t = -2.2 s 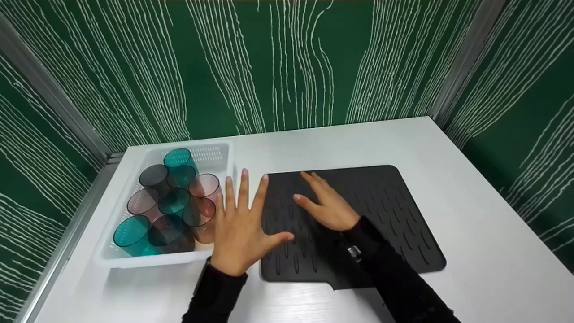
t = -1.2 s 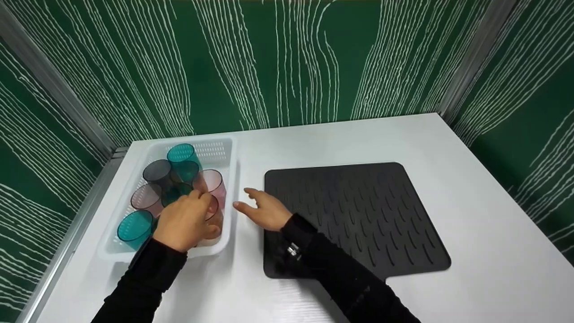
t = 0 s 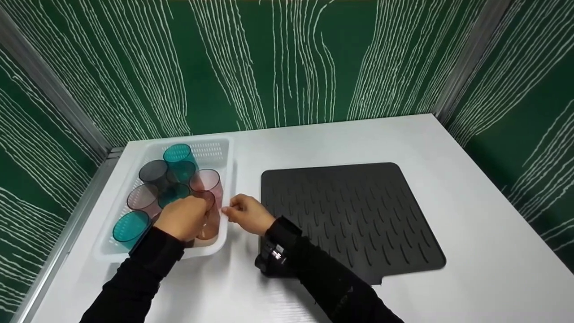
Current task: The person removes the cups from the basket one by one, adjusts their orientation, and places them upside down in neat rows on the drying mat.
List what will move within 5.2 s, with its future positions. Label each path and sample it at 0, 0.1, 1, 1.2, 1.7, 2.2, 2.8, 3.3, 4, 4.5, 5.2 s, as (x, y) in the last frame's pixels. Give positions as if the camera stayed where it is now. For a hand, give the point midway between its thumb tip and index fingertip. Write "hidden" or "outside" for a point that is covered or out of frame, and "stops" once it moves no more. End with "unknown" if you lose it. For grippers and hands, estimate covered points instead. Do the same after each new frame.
amber plastic cup: (205, 216) (205, 214) (223, 174) (229, 175) (268, 179) (279, 185) (302, 173) (310, 169) (287, 169) (281, 177) (280, 178)
left hand: (217, 219) (219, 214) (229, 181) (240, 185) (271, 189) (284, 197) (287, 207) (290, 234) (291, 242) (292, 242) unknown
right hand: (237, 209) (237, 209) (252, 195) (273, 173) (302, 154) (302, 163) (320, 153) (326, 148) (292, 153) (279, 165) (276, 165)

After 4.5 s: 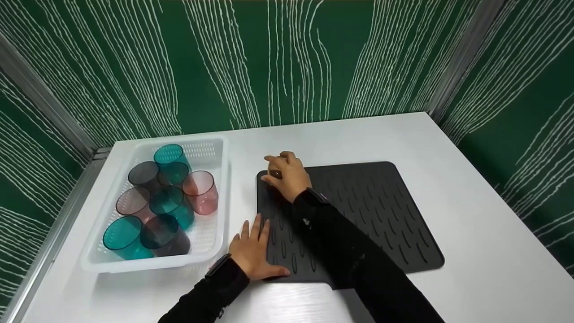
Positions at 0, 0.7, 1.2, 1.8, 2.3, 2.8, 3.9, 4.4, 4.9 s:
pink plastic cup: (201, 192) (201, 192) (201, 192) (201, 192) (201, 192) hidden (203, 195) (203, 195) (203, 180)
right hand: (275, 165) (273, 166) (274, 164) (276, 157) (275, 159) (248, 179) (229, 210) stops

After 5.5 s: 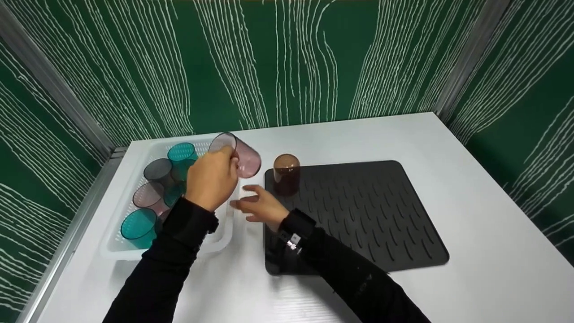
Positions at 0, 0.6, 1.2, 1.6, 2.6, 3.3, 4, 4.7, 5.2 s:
pink plastic cup: (236, 155) (275, 163) (287, 171) (299, 164) (340, 164) (338, 173) stops
left hand: (248, 157) (275, 167) (287, 179) (290, 186) (293, 241) (292, 244) unknown
right hand: (249, 193) (304, 142) (308, 154) (319, 146) (340, 150) (337, 160) (336, 158) (325, 146) (294, 158)

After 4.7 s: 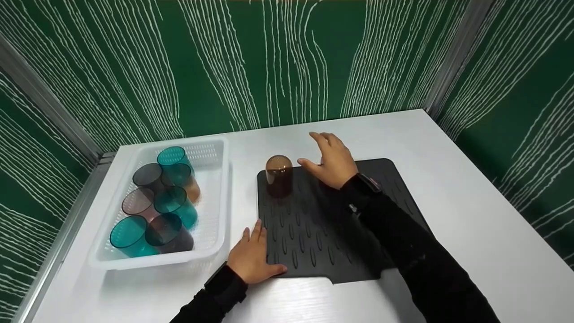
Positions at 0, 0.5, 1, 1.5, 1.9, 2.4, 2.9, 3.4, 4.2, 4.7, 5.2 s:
dark gray plastic cup: (169, 234) (169, 234) (169, 234) (169, 234) (173, 235) (176, 234) (178, 228) (201, 195) (255, 188) (274, 187) (306, 173)
left hand: (287, 246) (281, 219) (237, 202) (198, 217) (192, 233) (194, 231) (189, 222) (208, 195) (251, 196) (271, 203) (291, 215)
right hand: (317, 146) (286, 160) (255, 179) (238, 199) (230, 210) (230, 212) (230, 215) (244, 175) (273, 164) (286, 164) (320, 151)

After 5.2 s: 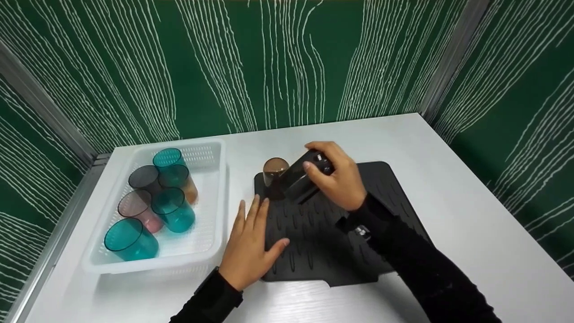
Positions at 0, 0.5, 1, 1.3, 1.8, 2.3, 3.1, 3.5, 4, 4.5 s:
dark gray plastic cup: (304, 176) (359, 154) (375, 159) (378, 166) (380, 172) stops
left hand: (289, 218) (288, 243) (287, 252) (287, 252) (288, 252) (287, 252) (289, 248) (292, 236) (270, 213) (215, 188)
right hand: (318, 154) (371, 132) (385, 141) (385, 148) (382, 156) (381, 155) (362, 142) (330, 146) (285, 169) (243, 193)

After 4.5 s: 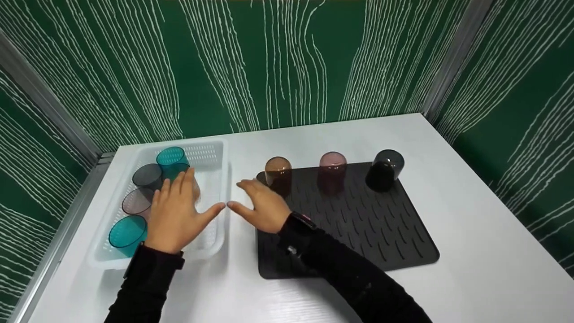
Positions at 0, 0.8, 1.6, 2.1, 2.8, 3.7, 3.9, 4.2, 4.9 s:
teal plastic cup: (177, 208) (179, 209) (186, 199) (190, 192) (233, 177) (265, 184) (271, 180) (280, 180) (280, 203)
left hand: (218, 186) (202, 206) unknown
right hand: (245, 191) (232, 207) (229, 212) (231, 211) (259, 164) (283, 166) (286, 163) (288, 162) (278, 192)

